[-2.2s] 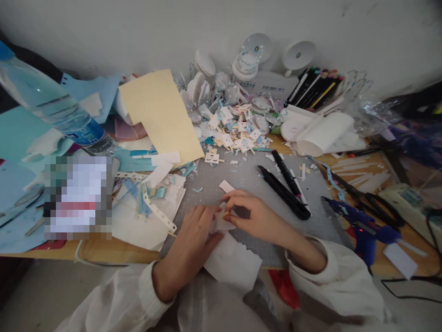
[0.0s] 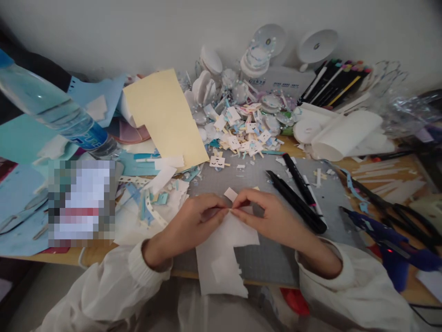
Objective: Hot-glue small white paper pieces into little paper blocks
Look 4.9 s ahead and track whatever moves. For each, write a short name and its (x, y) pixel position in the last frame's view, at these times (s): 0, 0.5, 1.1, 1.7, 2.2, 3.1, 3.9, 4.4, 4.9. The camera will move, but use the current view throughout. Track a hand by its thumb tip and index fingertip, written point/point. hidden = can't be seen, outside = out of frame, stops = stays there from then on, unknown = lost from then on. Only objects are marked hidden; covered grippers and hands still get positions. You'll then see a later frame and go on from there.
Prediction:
large torn white paper sheet: (221, 247) (222, 247) (219, 252) (211, 250) (211, 258) (209, 257) (218, 269) (213, 272) (219, 275)
left hand: (225, 210)/(231, 216) (227, 213)/(229, 220) (225, 212)/(228, 219) (217, 211)/(220, 203) (218, 230)/(221, 207) (217, 222)/(221, 213) (228, 226)/(228, 231) (228, 235)/(228, 240) (235, 233)/(232, 242)
right hand: (234, 211)/(235, 213) (235, 215)/(236, 214) (234, 219)/(231, 226) (231, 212)/(232, 214) (227, 209)/(224, 211) (227, 213)/(225, 216) (236, 230)/(231, 236) (231, 235)/(229, 221) (237, 244)/(238, 253)

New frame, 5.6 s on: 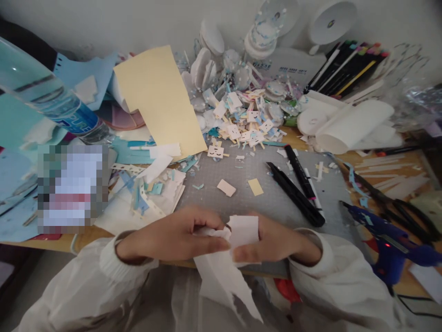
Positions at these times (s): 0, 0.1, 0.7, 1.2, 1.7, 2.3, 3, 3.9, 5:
large torn white paper sheet: (221, 272) (224, 278) (229, 274) (226, 267) (189, 139) (183, 146) stops
small white paper piece: (244, 231) (245, 233) (261, 236) (294, 194) (228, 248) (222, 270) (225, 248) (217, 226) (218, 220)
small yellow paper rectangle: (256, 187) (256, 187) (256, 187) (256, 187) (256, 187) (256, 187) (256, 187) (256, 225) (220, 223)
left hand: (230, 247)/(215, 253) (231, 247)/(217, 253) (231, 246)/(220, 252) (214, 225)/(208, 233) (172, 120)/(171, 122) (228, 297)/(220, 261) (218, 244)/(221, 243) (213, 269)/(221, 238) (209, 255)/(218, 235)
right hand: (232, 259)/(242, 250) (231, 263)/(245, 254) (232, 243)/(241, 251) (270, 194)/(264, 214) (221, 251)/(228, 259) (212, 276)/(219, 278) (214, 253)/(224, 268) (259, 261)/(255, 235) (230, 242)/(220, 235)

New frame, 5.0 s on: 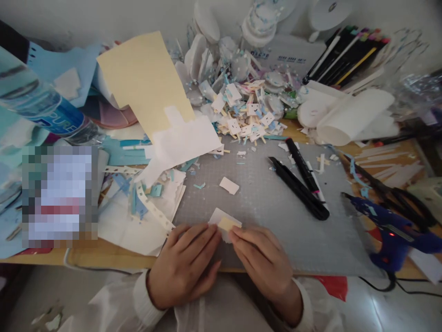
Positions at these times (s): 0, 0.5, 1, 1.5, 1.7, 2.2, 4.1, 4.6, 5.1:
small yellow paper rectangle: (226, 224) (222, 222) (246, 240) (237, 297) (232, 287) (221, 268) (221, 252) (207, 252) (220, 264)
blue hot glue gun: (392, 229) (392, 229) (392, 229) (392, 229) (392, 229) (392, 229) (392, 229) (402, 228) (329, 270)
left hand: (216, 258)/(225, 237) (209, 252)/(218, 238) (208, 256)/(219, 243) (225, 291)/(238, 264) (224, 291)/(241, 272) (214, 272)/(238, 247) (216, 266)/(227, 236) (202, 267)/(215, 235) (218, 288)/(223, 237)
right hand: (237, 242)/(227, 236) (235, 233)/(221, 234) (268, 256)/(248, 254) outside (228, 324)/(212, 329) (250, 295)/(232, 282) unknown

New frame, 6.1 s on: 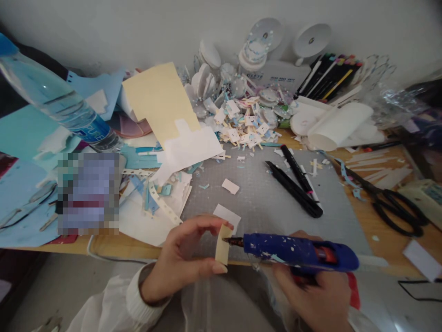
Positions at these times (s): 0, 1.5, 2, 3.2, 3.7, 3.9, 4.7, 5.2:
small yellow paper rectangle: (223, 245) (225, 251) (223, 250) (219, 240) (223, 230) (224, 227) (223, 219) (229, 217)
blue hot glue gun: (303, 253) (303, 261) (308, 270) hidden (381, 226) stops
left hand: (223, 270)/(223, 225) (227, 276)/(231, 230) (225, 280)/(228, 230) (221, 263)/(220, 220) (229, 240)/(227, 210) (228, 244)/(226, 212) (225, 229)/(224, 208) (230, 222)/(224, 208)
right hand: (279, 252)/(279, 251) (279, 253)/(284, 251) (286, 260)/(289, 260) unknown

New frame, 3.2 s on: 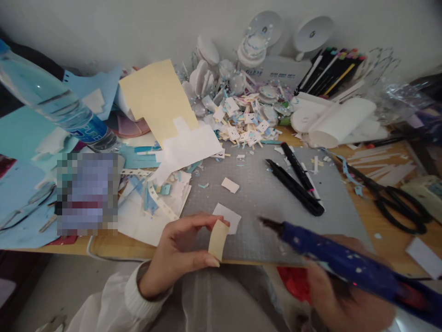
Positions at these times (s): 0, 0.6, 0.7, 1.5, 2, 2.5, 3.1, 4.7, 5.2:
small yellow paper rectangle: (218, 241) (222, 230) (224, 227) (223, 219) (228, 216) (228, 215) hidden (231, 218) (231, 221)
left hand: (220, 264)/(219, 221) (228, 240)/(226, 210) (227, 245)/(225, 212) (224, 228)/(223, 208) (230, 221)/(223, 208) (234, 225)/(223, 207) (213, 236)/(220, 224) (233, 255)/(237, 231) (230, 253)/(237, 237)

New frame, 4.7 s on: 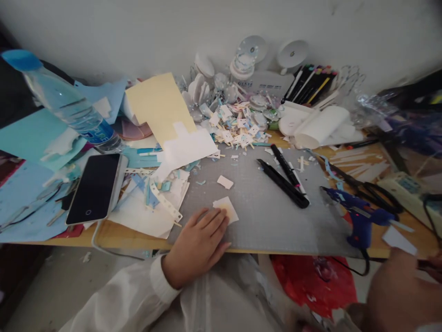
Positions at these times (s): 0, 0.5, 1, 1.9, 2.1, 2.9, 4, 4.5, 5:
small white paper piece: (227, 209) (227, 213) (232, 212) (227, 212) (227, 212) (228, 210) (228, 209) (235, 217) (231, 218)
small yellow paper rectangle: (226, 210) (226, 213) (231, 214) (229, 218) (229, 218) (229, 215) (228, 212) (234, 219) (233, 221)
blue hot glue gun: (359, 211) (364, 212) (350, 203) (253, 194) (251, 194) (257, 193) (351, 201) (341, 194) (341, 194)
left hand: (228, 243)/(232, 222) (225, 241)/(231, 227) (225, 238)/(232, 221) (220, 232)/(227, 220) (220, 232)/(227, 219) (219, 230)/(227, 219) (220, 223)/(227, 222) (213, 226)/(227, 222) (212, 240)/(223, 231)

